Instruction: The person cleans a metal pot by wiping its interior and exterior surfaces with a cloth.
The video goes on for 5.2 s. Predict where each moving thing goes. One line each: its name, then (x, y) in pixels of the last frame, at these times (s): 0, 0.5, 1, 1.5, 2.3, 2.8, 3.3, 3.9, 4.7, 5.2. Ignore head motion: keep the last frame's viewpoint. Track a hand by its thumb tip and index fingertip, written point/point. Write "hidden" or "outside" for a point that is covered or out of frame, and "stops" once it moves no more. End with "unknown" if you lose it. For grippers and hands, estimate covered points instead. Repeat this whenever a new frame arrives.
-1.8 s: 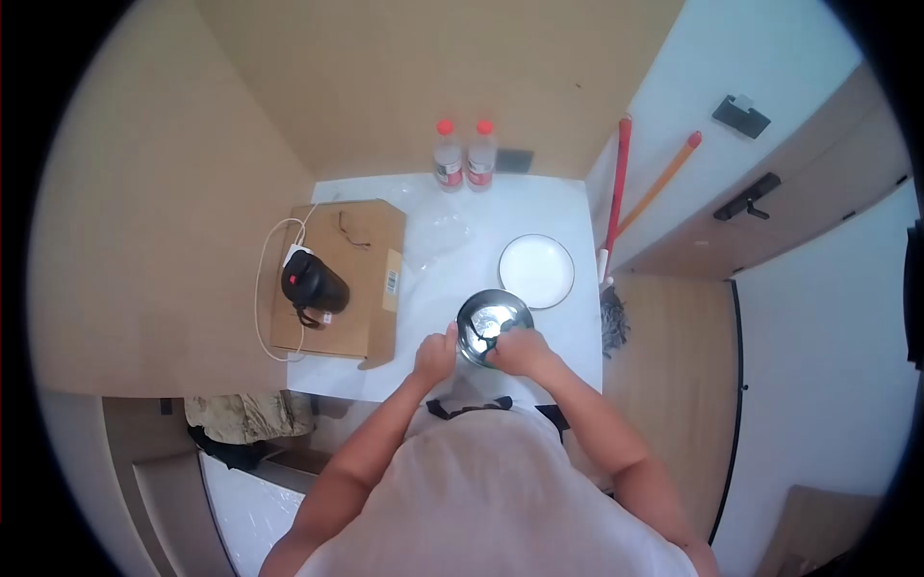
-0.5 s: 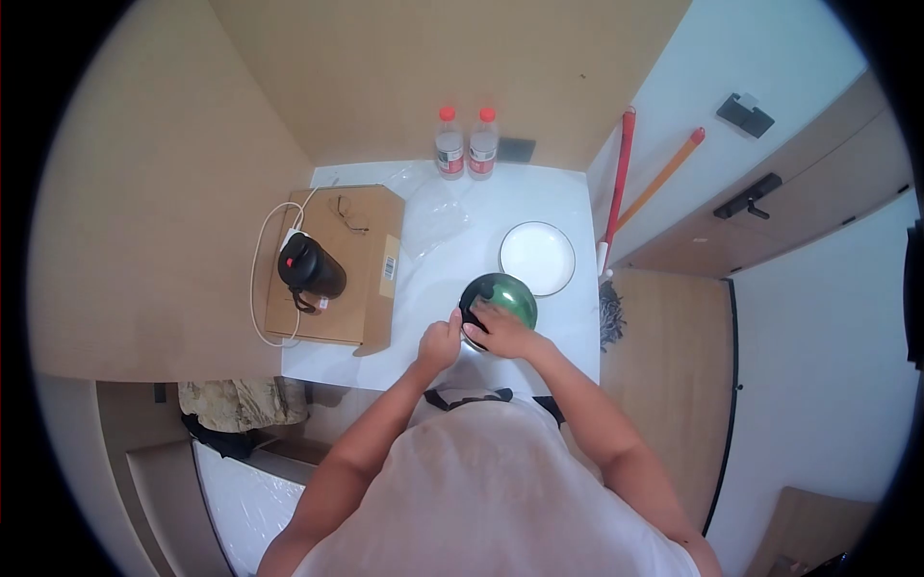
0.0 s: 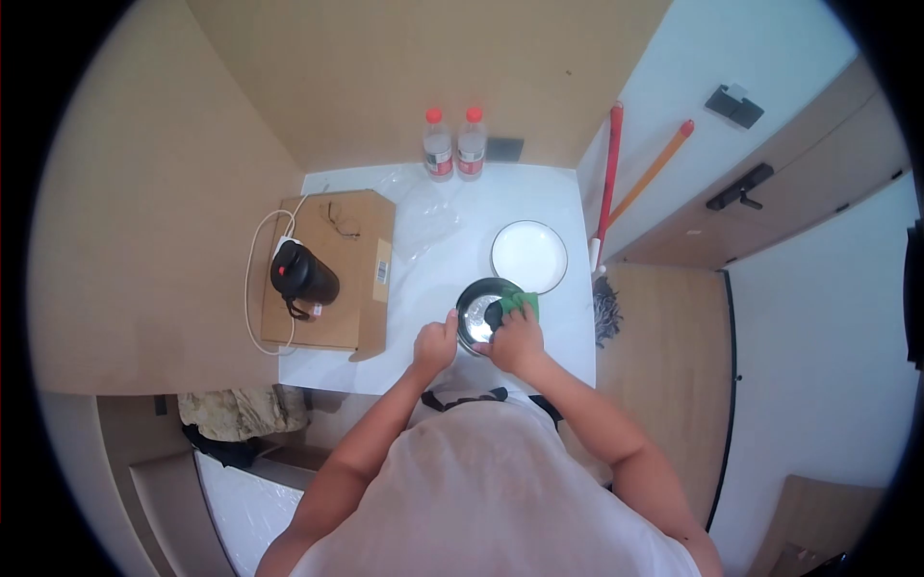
green and dark gray cloth: (513, 307) (470, 330) (481, 331) (486, 343) (499, 339) (493, 346) (490, 348) (481, 341) (484, 337) (498, 345)
left hand: (454, 312)/(451, 340) (456, 314)/(452, 339) (459, 311)/(455, 336) (459, 314)/(455, 338) (465, 320)/(448, 338) (469, 322)/(451, 338) (469, 317)/(452, 330) (461, 332)/(444, 325) (469, 317)/(477, 334) (467, 305)/(481, 336)
right hand: (477, 341)/(504, 334) (474, 336)/(468, 319) (462, 363)/(478, 348) (501, 361)/(495, 353) (506, 369)/(504, 362) (500, 374)/(493, 358) (494, 381)/(493, 362) (493, 366)/(488, 353) (477, 367)/(485, 344) (511, 363)/(503, 355)

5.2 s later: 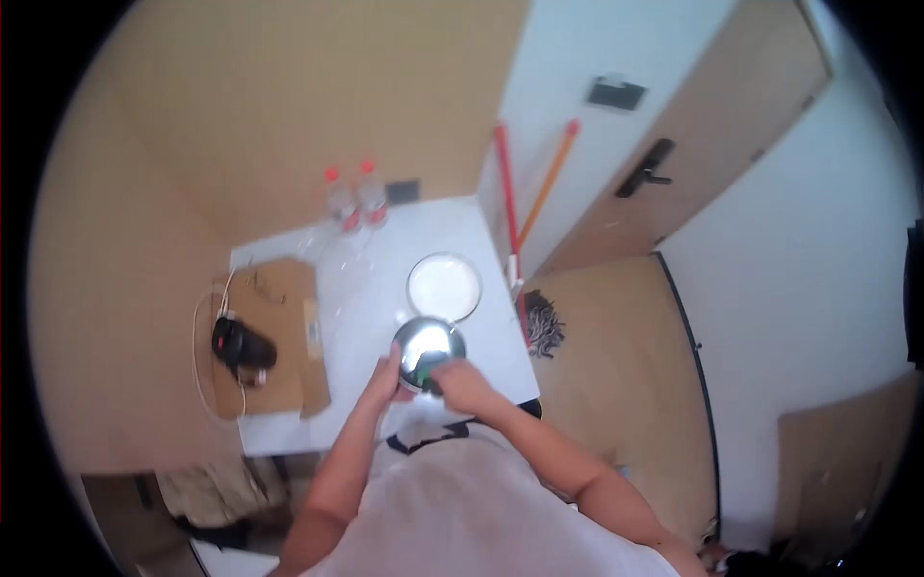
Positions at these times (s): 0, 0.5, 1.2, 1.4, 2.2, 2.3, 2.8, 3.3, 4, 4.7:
shiny metal pot with white handle: (429, 351) (429, 351) (419, 362) (423, 363) (425, 373) (426, 371) (430, 364) (424, 368) (425, 363) (422, 359)
green and dark gray cloth: (429, 374) (420, 372) (426, 383) (428, 384) (430, 398) (431, 393) (433, 385) (435, 388) (423, 384) (419, 384)
left hand: (392, 343)/(414, 370) (402, 352)/(400, 362) (388, 362)/(392, 372) (389, 360)/(392, 369) (393, 376)/(393, 372) (392, 374)/(394, 372) (411, 376)/(402, 358) (396, 365)/(393, 359) (395, 368)/(391, 359) (393, 359)/(397, 364)
right hand: (445, 388)/(436, 382) (440, 393)/(430, 383) (438, 399)/(433, 390) (440, 402)/(432, 394) (424, 419)/(425, 403) (431, 421)/(435, 403) (440, 404)/(440, 394) (436, 414)/(440, 401) (433, 408)/(430, 403) (415, 407)/(427, 400)

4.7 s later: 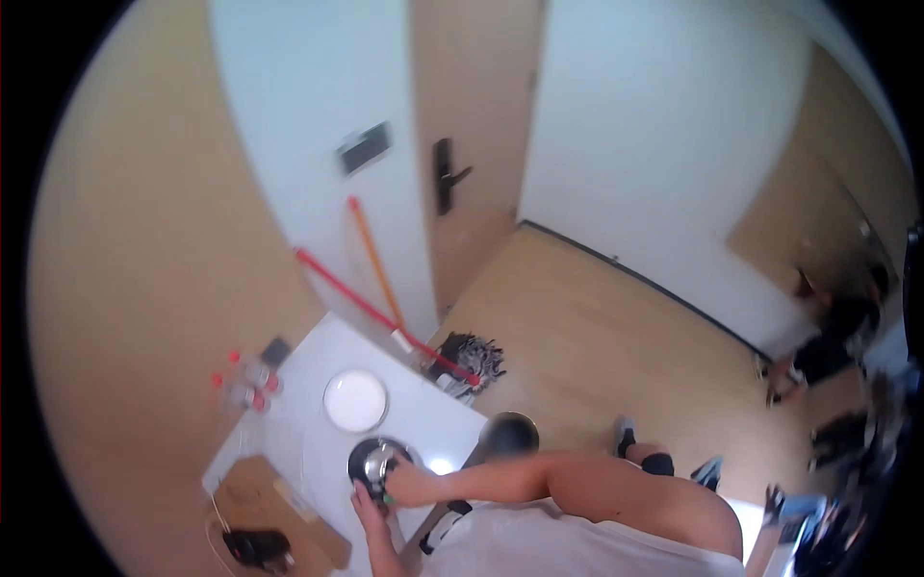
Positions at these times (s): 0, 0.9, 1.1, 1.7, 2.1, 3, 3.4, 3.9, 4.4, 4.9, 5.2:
shiny metal pot with white handle: (378, 466) (378, 452) (378, 451) (383, 450) (382, 452) (384, 454) (385, 463) (383, 465) (390, 472) (392, 472) (398, 474)
green and dark gray cloth: (387, 486) (386, 472) (385, 468) (389, 465) (395, 463) (391, 480) (397, 456) (381, 489) (404, 464) (383, 504) (405, 460)
left hand: (356, 482)/(366, 482) (389, 490)/(405, 495) (391, 494)/(397, 492) (389, 485)/(397, 490) (385, 486)/(389, 493) (384, 486)/(390, 494) (380, 488)/(384, 503) (365, 490)/(380, 500) (362, 492)/(375, 500) (361, 494)/(379, 504) (369, 493)/(382, 503)
right hand: (398, 504)/(403, 493) (385, 491)/(404, 475) (383, 494)/(401, 479) (386, 484)/(391, 474) (408, 480)/(407, 464) (409, 485)/(399, 481) (417, 462)/(416, 456) (393, 512)/(397, 495) (431, 481)/(426, 472) (383, 531)/(391, 508) (445, 501)/(423, 467)

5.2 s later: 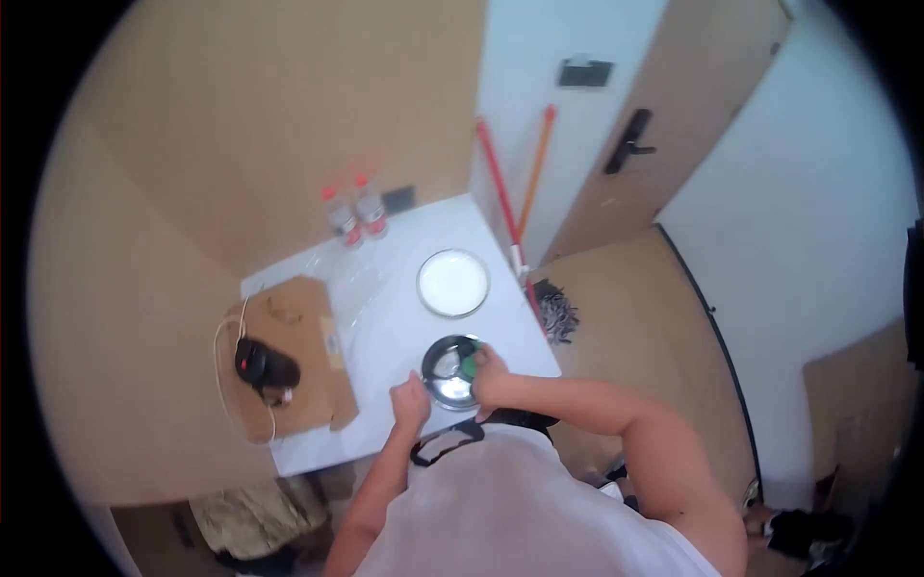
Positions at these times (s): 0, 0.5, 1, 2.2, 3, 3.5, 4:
green and dark gray cloth: (472, 364) (469, 371) (434, 375) (419, 371) (424, 408) (478, 391) (442, 391)
right hand: (484, 422)/(483, 379) (481, 397)/(482, 395) (416, 396)/(428, 390) (425, 369)/(420, 372) (423, 412)/(434, 400) (488, 399)/(483, 395) (445, 433)/(446, 410)

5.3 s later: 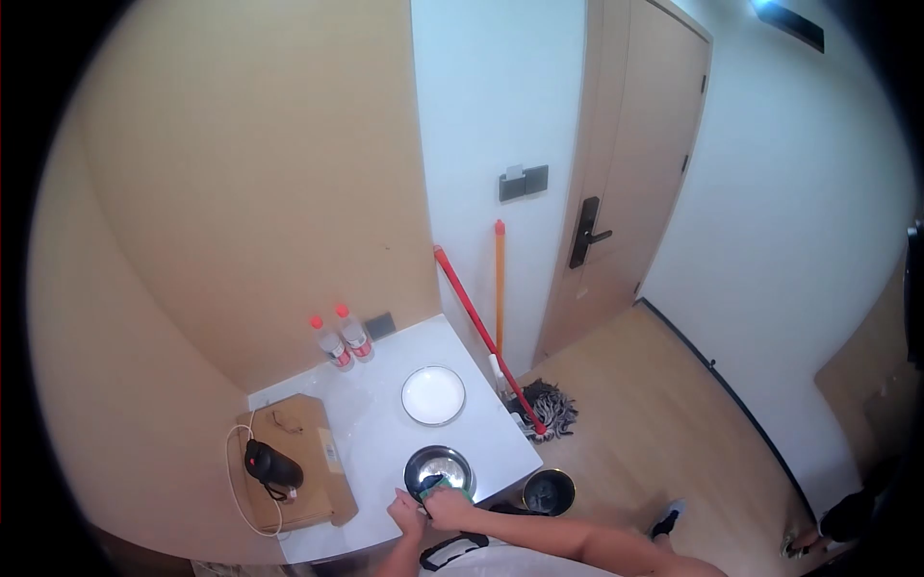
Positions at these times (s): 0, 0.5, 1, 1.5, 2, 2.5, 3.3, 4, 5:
green and dark gray cloth: (435, 490) (461, 483) (455, 468) (453, 470) (428, 493) (449, 496) (464, 423) (432, 480) (428, 488)
right hand: (436, 516)/(436, 509) (459, 511)/(459, 505) (468, 494)/(467, 486) (463, 498)/(466, 488) (417, 494)/(415, 484) (455, 500)/(436, 496) (477, 445)/(465, 413) (449, 508)/(439, 482) (438, 521)/(434, 495)

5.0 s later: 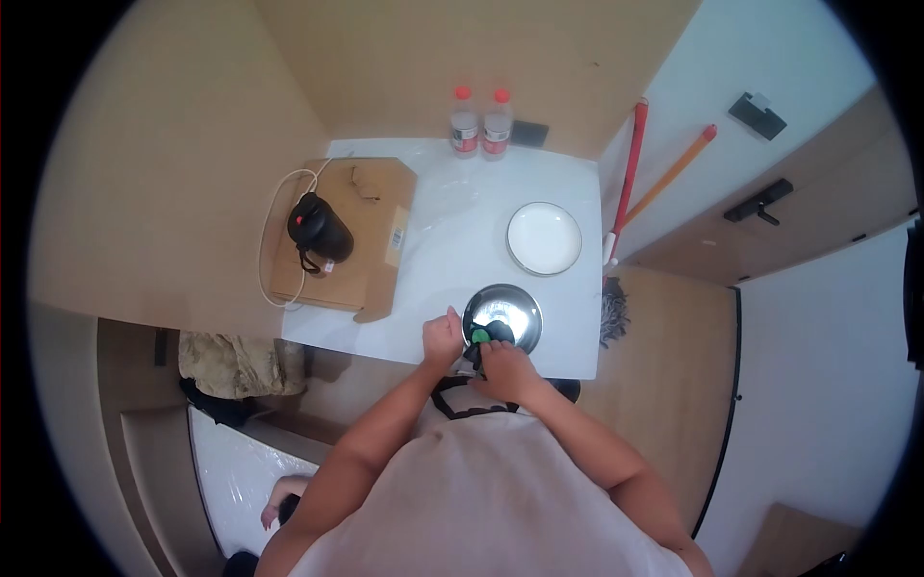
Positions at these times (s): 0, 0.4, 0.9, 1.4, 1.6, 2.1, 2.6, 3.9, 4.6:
green and dark gray cloth: (487, 342) (482, 348) (510, 346) (506, 352) (505, 346) (502, 343) (499, 341) (505, 342) (495, 334)
left hand: (453, 310)/(454, 331) (454, 311)/(455, 332) (457, 312)/(454, 332) (465, 306)/(461, 328) (469, 300)/(466, 288) outside (412, 448)/(432, 475) (468, 310)/(454, 307) (471, 317)/(466, 301)
right hand: (474, 385)/(487, 353) (483, 341)/(486, 338) (513, 368)/(508, 357) (509, 372)/(507, 363) (506, 371)/(504, 360) (501, 369)/(500, 355) (500, 364)/(498, 351) (507, 360)/(505, 354) (498, 362)/(494, 351)

